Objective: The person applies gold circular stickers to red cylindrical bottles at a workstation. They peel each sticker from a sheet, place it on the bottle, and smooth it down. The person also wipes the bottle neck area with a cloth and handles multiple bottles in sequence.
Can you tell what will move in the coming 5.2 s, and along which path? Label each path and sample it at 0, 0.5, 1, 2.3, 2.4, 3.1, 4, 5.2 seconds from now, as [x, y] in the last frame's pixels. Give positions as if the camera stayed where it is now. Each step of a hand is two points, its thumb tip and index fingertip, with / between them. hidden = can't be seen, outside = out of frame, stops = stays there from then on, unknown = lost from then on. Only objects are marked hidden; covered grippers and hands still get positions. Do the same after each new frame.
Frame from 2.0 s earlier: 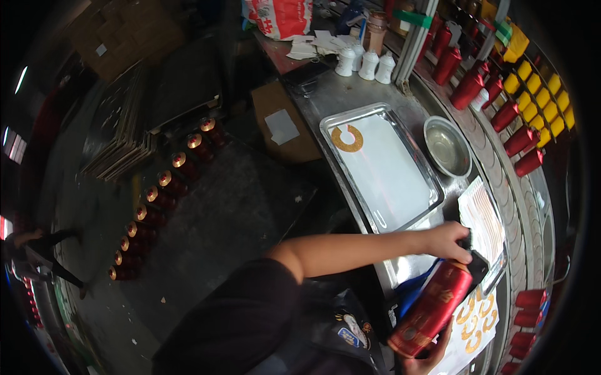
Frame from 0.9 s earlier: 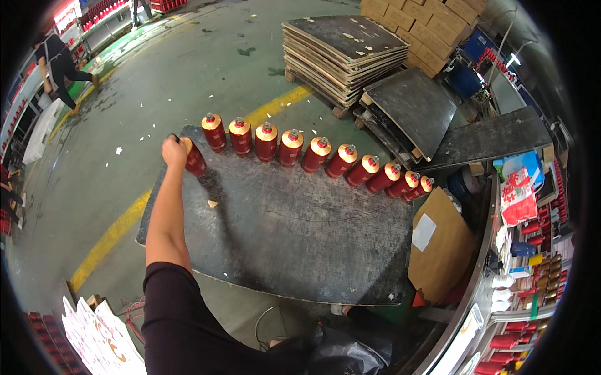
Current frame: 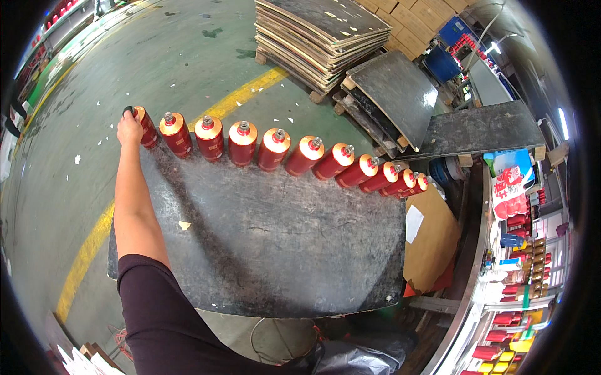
red bottle with gold shoulder: [242, 144] [242, 144] [242, 144] [242, 144] [242, 144] [239, 146] [227, 136] hidden
left hand: [137, 114]/[129, 113] [172, 117]/[164, 114] [166, 117]/[160, 113] [216, 115]/[209, 109] [225, 117]/[217, 109] [252, 123]/[242, 114] [265, 129]/[255, 120] outside/[463, 372]
right hand: [391, 353]/[393, 348] [392, 355]/[394, 351] [392, 357]/[394, 354] outside outside outside outside outside

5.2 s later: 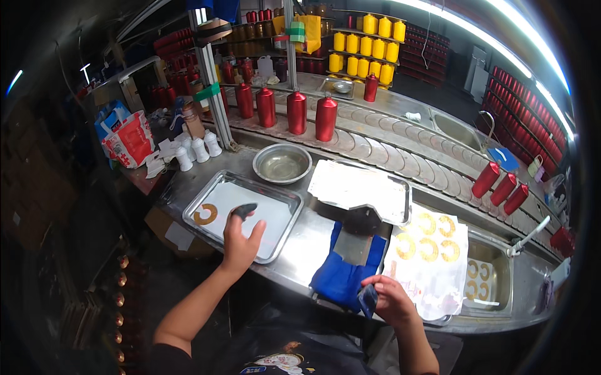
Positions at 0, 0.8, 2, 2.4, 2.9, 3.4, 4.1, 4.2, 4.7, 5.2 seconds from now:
red metallic bottle: [297, 113] [329, 122] [319, 219] [308, 192] [315, 210] stops
gold C-shaped sticker: [205, 215] [205, 215] [205, 215] [205, 215] [205, 215] [206, 203] [221, 194] [237, 194] [240, 202] [239, 193]
dark blue scraper: [367, 300] [397, 274] [335, 299] [353, 288] [357, 290] [361, 291] [364, 288] [364, 290] [362, 289] [372, 272]
left hand: [262, 223]/[252, 209] [333, 102]/[326, 104] [304, 192]/[310, 180] [318, 216]/[314, 180] [303, 235]/[299, 184] [210, 215]/[201, 204] [240, 206]/[237, 202] [249, 215]/[248, 208] [230, 196]/[221, 181] [234, 189]/[226, 180]
right hand: [378, 285]/[365, 284] [405, 266]/[398, 264] [322, 267]/[348, 242] [345, 262]/[350, 239] [359, 271]/[364, 255] [355, 269]/[357, 257] [359, 265]/[360, 255] [359, 266]/[359, 256] [357, 265]/[358, 256] [364, 250]/[364, 241]

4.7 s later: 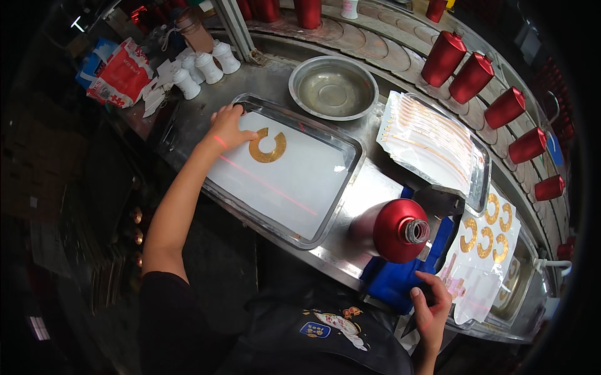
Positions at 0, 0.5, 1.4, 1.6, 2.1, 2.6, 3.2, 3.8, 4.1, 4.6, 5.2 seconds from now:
gold C-shaped sticker: [268, 147] [266, 137] [240, 37] [200, 21] [278, 121] [365, 174] [403, 295] [401, 244] [399, 243] [399, 243] [399, 248]
white backing sheet: [279, 174] [279, 174] [279, 112] [362, 106] [493, 348] hidden hidden hidden hidden hidden hidden
dark blue scraper: [409, 323] [428, 315] [350, 132] [400, 113] outside [460, 355] [396, 339] [411, 276] [403, 281] [405, 285] [406, 286]
left hand: [253, 137]/[240, 116] [258, 129]/[246, 116] [213, 26]/[201, 30] [172, 7]/[172, 8] [264, 109]/[267, 100] [356, 145]/[350, 106] [378, 293]/[383, 259] [365, 241]/[358, 230] [383, 248]/[376, 192] [383, 244]/[379, 194] [382, 243]/[379, 195]
right hand: [415, 289]/[418, 274] [430, 281]/[434, 266] [321, 102]/[320, 96] [386, 66]/[381, 64] [478, 372]/[472, 374] [477, 337]/[476, 333] [414, 301]/[403, 269] [414, 240]/[423, 222] [397, 250]/[415, 216] [405, 247]/[415, 213] [409, 245]/[417, 211]

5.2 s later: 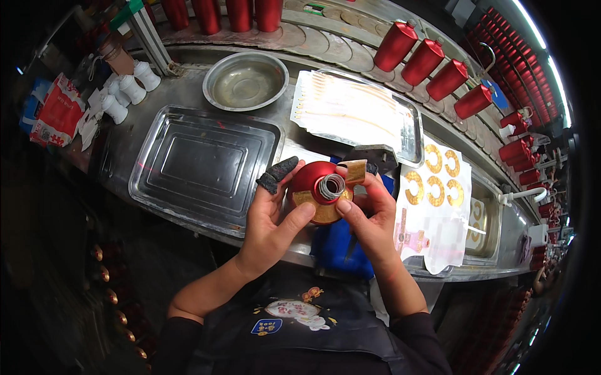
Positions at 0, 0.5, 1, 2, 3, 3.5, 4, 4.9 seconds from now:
red metallic bottle: [320, 191] [320, 192] [319, 192] [317, 193] [319, 211] [319, 221] stops
gold C-shaped sticker: [326, 205] [327, 206] [325, 206] [323, 191] [318, 210] [317, 221] stops
dark blue scraper: [352, 246] [353, 247] [352, 247] [357, 235] [357, 244] [361, 248] [360, 256] [365, 254]
left hand: [310, 207]/[296, 162] [314, 209]/[298, 163] [315, 212]/[297, 164] [334, 230]/[326, 208] [317, 239]/[318, 177] [304, 262]/[323, 184] [317, 235]/[319, 185] [325, 231]/[316, 188]
right hand: [340, 203]/[340, 168] [337, 207]/[339, 174] [337, 205]/[340, 168] [344, 185]/[337, 172] [335, 207]/[336, 182] [347, 203]/[345, 179] [335, 217]/[335, 192] [338, 213]/[333, 192]

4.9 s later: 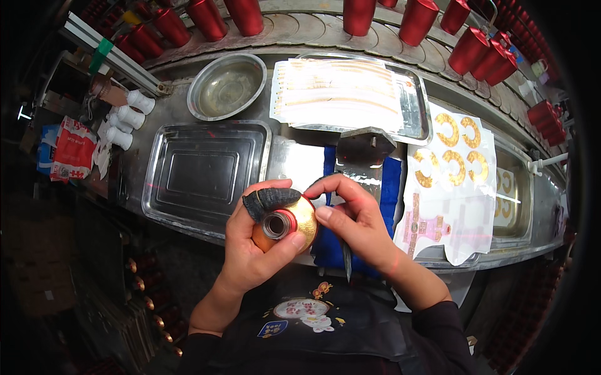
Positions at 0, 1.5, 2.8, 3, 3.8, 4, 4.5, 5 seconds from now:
red metallic bottle: [284, 226] [285, 224] [294, 219] [297, 216] stops
gold C-shaped sticker: [286, 226] [286, 225] [299, 217] stops
dark blue scraper: [347, 259] [334, 214] [305, 269] [306, 264] [316, 242] [314, 241] [304, 247] [304, 248]
left hand: [298, 236]/[287, 191] [297, 255]/[287, 193] [316, 244]/[288, 194] [320, 243]/[288, 199] [318, 244]/[293, 191] [317, 243]/[292, 189] [311, 237]/[280, 189] [314, 245]/[289, 192]
right hand: [311, 216]/[308, 192] [332, 196]/[349, 182] [318, 283]/[311, 284] [317, 281]/[307, 280] [322, 250]/[320, 257] [319, 250]/[323, 256] [316, 257]/[307, 261] [314, 258]/[304, 261]

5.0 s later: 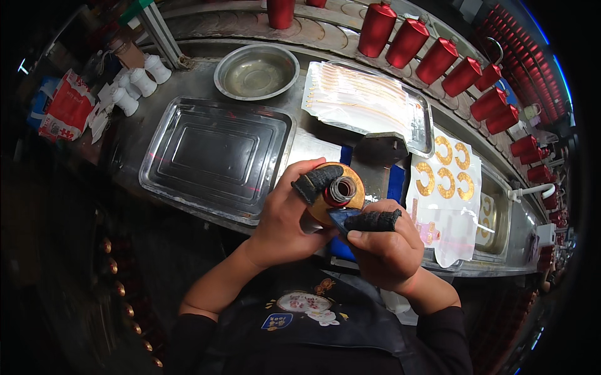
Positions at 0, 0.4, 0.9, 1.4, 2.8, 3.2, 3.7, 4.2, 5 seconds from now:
red metallic bottle: [332, 196] [329, 196] [326, 196] [317, 204] [332, 197] [333, 195] [332, 188] [332, 182] [375, 217]
gold C-shaped sticker: [335, 196] [331, 195] [327, 196] [318, 205] [340, 196] [339, 195] [338, 186] [338, 176] [386, 172]
dark blue scraper: [347, 221] [340, 223] [365, 214] [365, 176] [329, 139] [370, 150] [366, 215] [353, 213] [394, 249]
left hand: [339, 228]/[331, 171] [342, 219]/[321, 174] [344, 219]/[321, 177] [327, 235]/[321, 177] [336, 235]/[321, 157] [336, 232]/[327, 160] [346, 223]/[320, 161] [346, 210]/[305, 156] [400, 213]/[360, 179]
right hand: [351, 234]/[351, 231] [336, 247]/[336, 241] [358, 242]/[362, 234] [353, 176]/[366, 161] [324, 153]/[326, 134] [358, 143]/[364, 130] [363, 233]/[361, 229] [349, 234]/[347, 230] [376, 246]/[392, 207]

